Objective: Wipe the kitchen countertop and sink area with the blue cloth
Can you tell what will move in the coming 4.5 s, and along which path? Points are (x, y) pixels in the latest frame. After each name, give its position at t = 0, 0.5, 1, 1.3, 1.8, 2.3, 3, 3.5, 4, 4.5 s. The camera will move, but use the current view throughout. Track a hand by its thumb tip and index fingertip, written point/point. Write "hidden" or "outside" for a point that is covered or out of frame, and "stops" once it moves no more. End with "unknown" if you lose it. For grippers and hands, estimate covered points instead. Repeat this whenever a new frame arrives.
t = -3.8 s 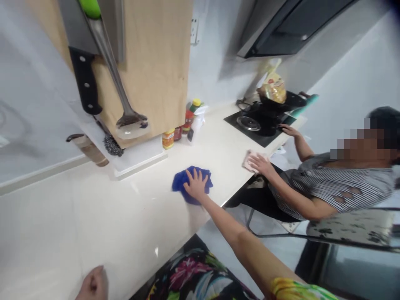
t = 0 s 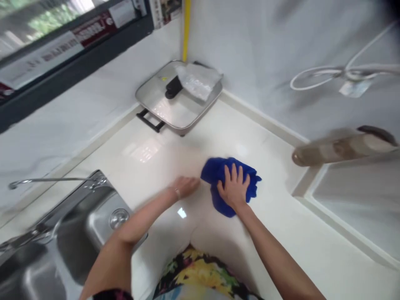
blue cloth: (230, 183) (226, 189) (222, 196) (222, 191) (233, 162) (225, 126) (181, 184) (194, 198) (172, 197) (135, 157)
right hand: (218, 180)/(224, 166) outside/(143, 270) (212, 185)/(214, 171) (213, 193)/(222, 179) (227, 160)/(235, 147) (220, 123)/(228, 110) (175, 187)/(171, 169) (225, 219)/(225, 204) (246, 255)/(245, 243) (244, 254)/(243, 240)

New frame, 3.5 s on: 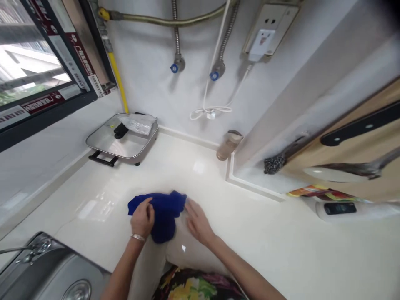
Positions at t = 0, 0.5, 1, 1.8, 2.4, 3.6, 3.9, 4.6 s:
blue cloth: (160, 212) (141, 223) (95, 197) (88, 176) (76, 210) (192, 243) (233, 251) (167, 242)
left hand: (151, 206)/(151, 198) (146, 226)/(148, 215) (108, 191)/(103, 186) (102, 168)/(95, 165) (93, 202)/(84, 196) (204, 256)/(207, 239) (246, 268)/(248, 249) (174, 256)/(174, 239)
right hand: (190, 219)/(185, 205) (217, 246)/(211, 233) (216, 246)/(210, 233) (217, 244)/(211, 232) (218, 245)/(212, 233) (250, 254)/(242, 246) (277, 272)/(269, 261) (279, 284)/(273, 271)

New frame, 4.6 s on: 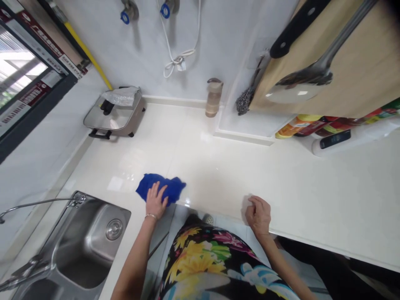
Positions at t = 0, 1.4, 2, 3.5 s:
blue cloth: (160, 188) (214, 195) (276, 207) (143, 169)
left hand: (166, 196)/(166, 186) (217, 211)/(224, 200) (274, 233)/(288, 224) (148, 170)/(144, 163)
right hand: (253, 207)/(249, 200) (270, 206)/(264, 199) (326, 241)/(314, 230) (266, 211)/(263, 206)

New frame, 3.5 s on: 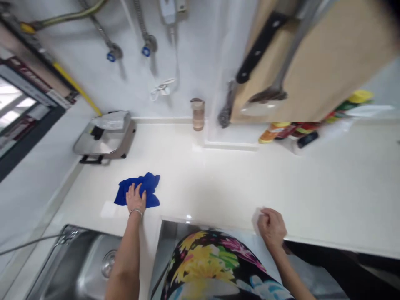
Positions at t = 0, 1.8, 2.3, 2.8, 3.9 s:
blue cloth: (138, 191) (75, 200) (91, 181) (122, 175) (220, 194)
left hand: (144, 191)/(139, 184) (83, 188)/(74, 195) (101, 173)/(94, 171) (133, 172)/(125, 168) (223, 204)/(229, 194)

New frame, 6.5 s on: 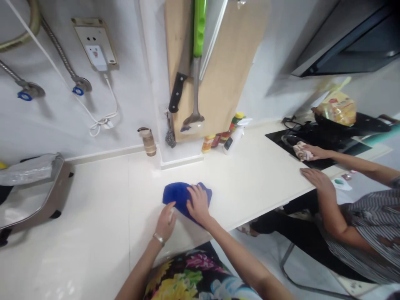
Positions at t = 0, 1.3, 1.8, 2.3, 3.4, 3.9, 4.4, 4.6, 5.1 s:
blue cloth: (187, 199) (230, 171) (220, 165) (182, 186) (168, 200) (149, 176) (142, 179) (134, 199) (181, 216)
right hand: (191, 203)/(188, 190) (223, 164)/(228, 160) (214, 158)/(217, 153) (170, 188)/(172, 176) (168, 208)/(161, 197) (146, 181)/(144, 172) (139, 188)/(137, 178) (130, 210)/(126, 198) (185, 225)/(176, 217)

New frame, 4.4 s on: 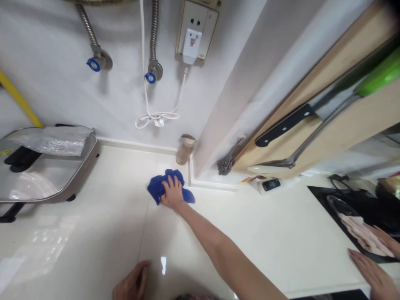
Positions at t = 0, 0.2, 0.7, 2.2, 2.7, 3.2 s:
blue cloth: (168, 187) (156, 210) (203, 254) (225, 280) (289, 278) (262, 242)
right hand: (162, 196)/(163, 183) (148, 222)/(147, 204) (205, 268)/(197, 252) outside/(222, 285) (294, 288)/(289, 275) (252, 235)/(254, 229)

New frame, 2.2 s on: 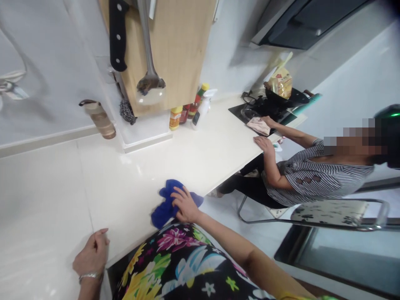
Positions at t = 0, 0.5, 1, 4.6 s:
blue cloth: (174, 203) (217, 176) (197, 165) (121, 221)
right hand: (179, 214)/(173, 208) (220, 179)/(217, 175) (190, 164)/(191, 160) (121, 239)/(112, 230)

